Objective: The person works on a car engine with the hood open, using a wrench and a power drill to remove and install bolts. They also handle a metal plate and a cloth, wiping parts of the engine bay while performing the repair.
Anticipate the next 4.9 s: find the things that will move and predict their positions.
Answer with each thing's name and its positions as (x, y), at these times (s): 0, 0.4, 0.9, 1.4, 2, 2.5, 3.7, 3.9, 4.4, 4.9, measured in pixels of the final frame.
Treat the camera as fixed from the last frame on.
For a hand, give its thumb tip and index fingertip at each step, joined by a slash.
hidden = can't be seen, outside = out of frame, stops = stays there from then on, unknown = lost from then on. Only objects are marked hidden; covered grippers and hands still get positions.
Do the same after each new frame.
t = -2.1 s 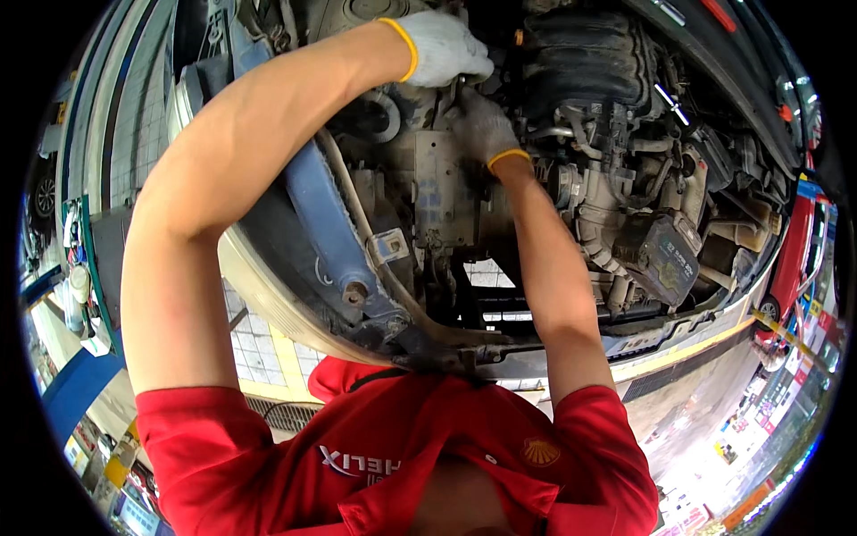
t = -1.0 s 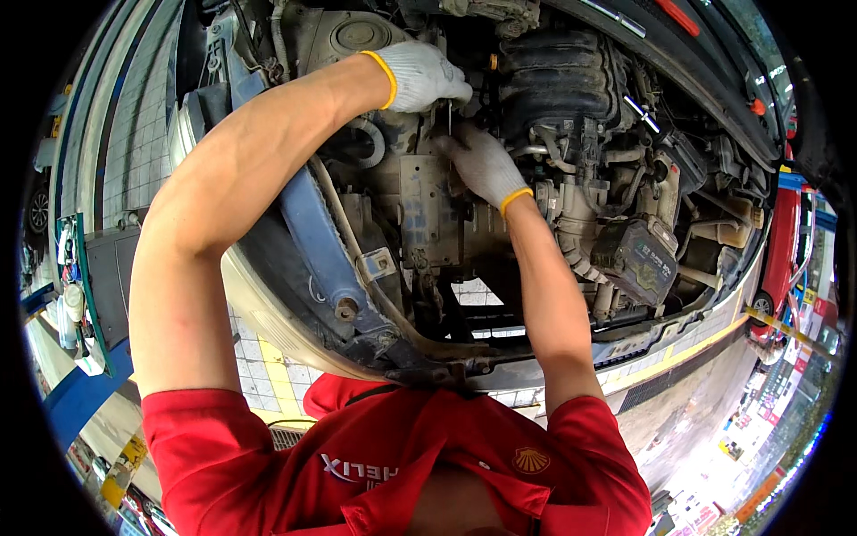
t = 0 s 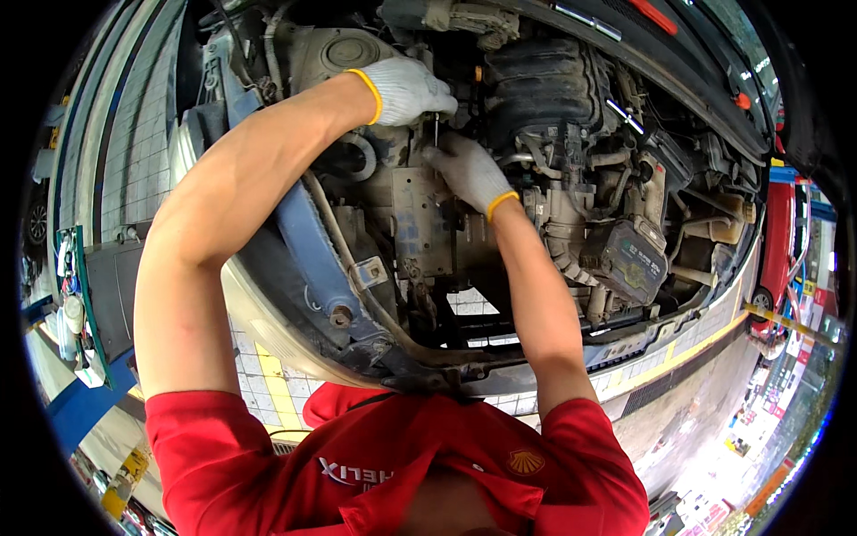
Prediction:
slim metal wrench: (437, 133) (456, 120) (427, 130) (452, 141) (431, 131) (448, 141) (440, 138) (447, 143) (446, 158) (439, 138)
left hand: (413, 102)/(449, 105) (409, 106)/(433, 97) (412, 103)/(441, 106) (416, 104)/(444, 108) (421, 104)/(451, 108) (422, 104)/(442, 110) (419, 100)/(454, 105) stops
right hand: (427, 150)/(433, 149) (448, 103)/(442, 118) (424, 143)/(431, 136) (443, 119)/(436, 136) (431, 141)/(437, 132) (432, 137)/(440, 155) (438, 155)/(446, 170) (437, 143)/(438, 161) (436, 146)/(435, 157) (430, 153)/(436, 164)

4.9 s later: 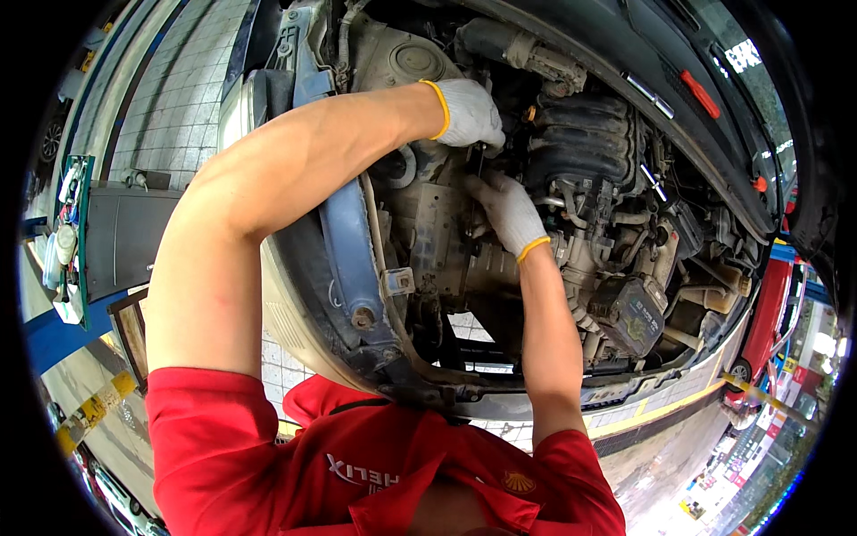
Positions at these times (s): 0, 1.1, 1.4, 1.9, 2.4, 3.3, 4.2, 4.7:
slim metal wrench: (481, 165) (480, 162) (476, 159) (475, 171) (489, 181) (507, 171) (475, 157) (477, 163)
right hand: (471, 178)/(471, 189) (472, 174)/(472, 184) (465, 173)/(472, 161) (473, 167)/(466, 178) (480, 163)/(474, 177) (506, 145)/(490, 157) (473, 166)/(480, 159) (466, 182)/(469, 178)

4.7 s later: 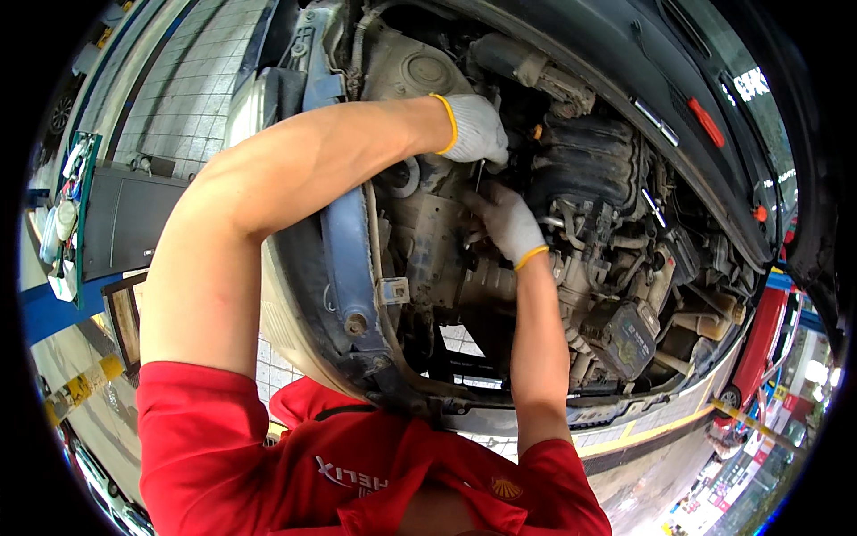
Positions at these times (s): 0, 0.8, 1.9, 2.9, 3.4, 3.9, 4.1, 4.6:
slim metal wrench: (479, 177) hidden (488, 179) (471, 176) (474, 176) (473, 173) (464, 167) (485, 181)
left hand: (484, 145)/(496, 157) (491, 154)/(507, 163) (494, 153)/(500, 160) (462, 152)/(485, 155) (457, 155)/(492, 154) (470, 145)/(490, 156) stops
right hand: (467, 195)/(470, 192) (469, 186)/(475, 175) (480, 187)/(472, 193) (461, 188)/(465, 183) (471, 189)/(471, 191) (466, 183)/(468, 184) (462, 170)/(468, 167) (487, 168)/(473, 181)

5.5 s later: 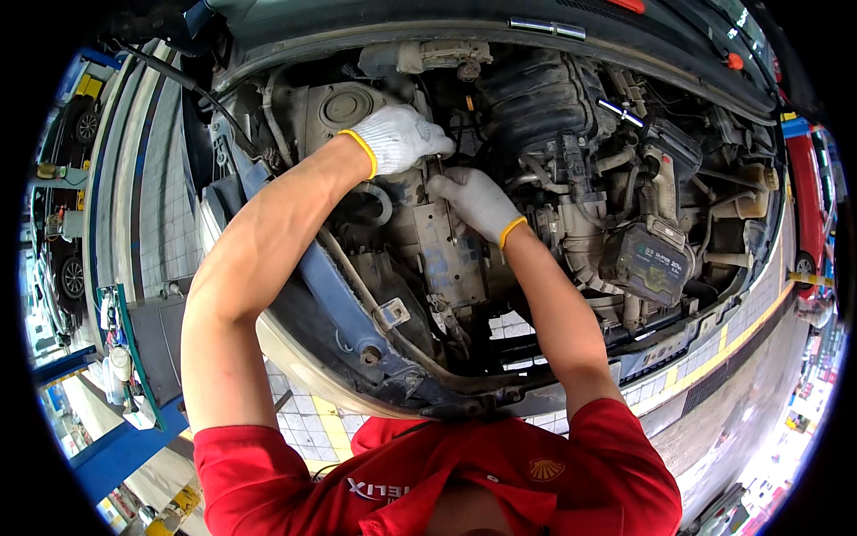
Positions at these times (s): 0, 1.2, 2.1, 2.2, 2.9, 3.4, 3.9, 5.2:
slim metal wrench: (439, 169) (451, 176) (455, 167) (454, 171) (447, 151) (453, 175) (469, 161) (470, 151)
left hand: (417, 149)/(445, 144) (424, 156)/(441, 145) (416, 145)/(444, 136) (418, 147)/(445, 126) (427, 116)/(432, 97) (423, 107)/(430, 95) (426, 106)/(429, 94) (427, 113)/(429, 96)
right hand: (431, 181)/(442, 196) (441, 153)/(440, 167) (441, 153)/(440, 164) (443, 165)/(438, 165) (446, 160)/(457, 175) (445, 161)/(455, 178) (449, 152)/(452, 159) (459, 159)/(468, 147)

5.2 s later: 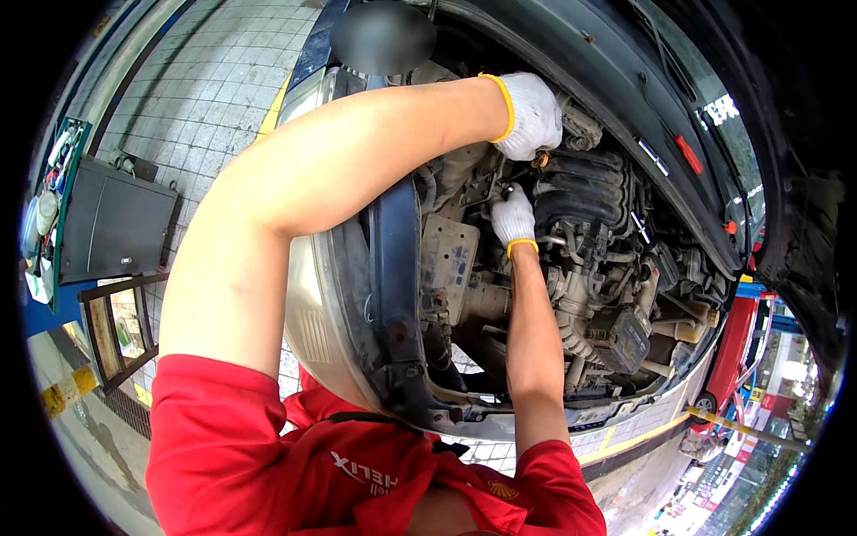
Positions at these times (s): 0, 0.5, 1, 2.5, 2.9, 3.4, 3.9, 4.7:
slim metal wrench: (503, 192) (483, 209) (480, 207) (461, 194) (459, 191) (472, 190) (479, 188) (471, 194)
left hand: (528, 150)/(533, 138) (524, 147)/(535, 136) (517, 152)/(526, 142) (514, 160)/(525, 149) stops
right hand: (494, 194)/(502, 187) (478, 214)/(479, 223) (463, 220)/(471, 223) (453, 211)/(462, 206) (456, 204)/(461, 200) (466, 206)/(473, 191) (467, 202)/(463, 215) (468, 211)/(469, 201)

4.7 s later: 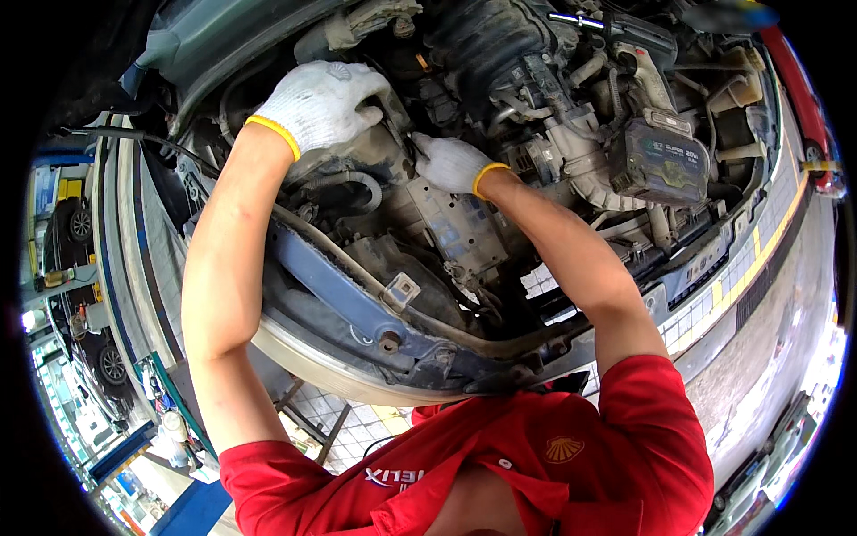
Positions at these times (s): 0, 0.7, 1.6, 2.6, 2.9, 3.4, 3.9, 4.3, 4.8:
slim metal wrench: (414, 143) (432, 141) (410, 149) (426, 142) (410, 138) stops
right hand: (422, 162)/(422, 148) (427, 153)/(432, 144) (417, 155)/(421, 147) (423, 148)/(430, 141) (412, 151)/(415, 135) (408, 158)/(430, 164) (406, 131)/(412, 147) (408, 157)/(410, 156) (412, 152)/(412, 135)

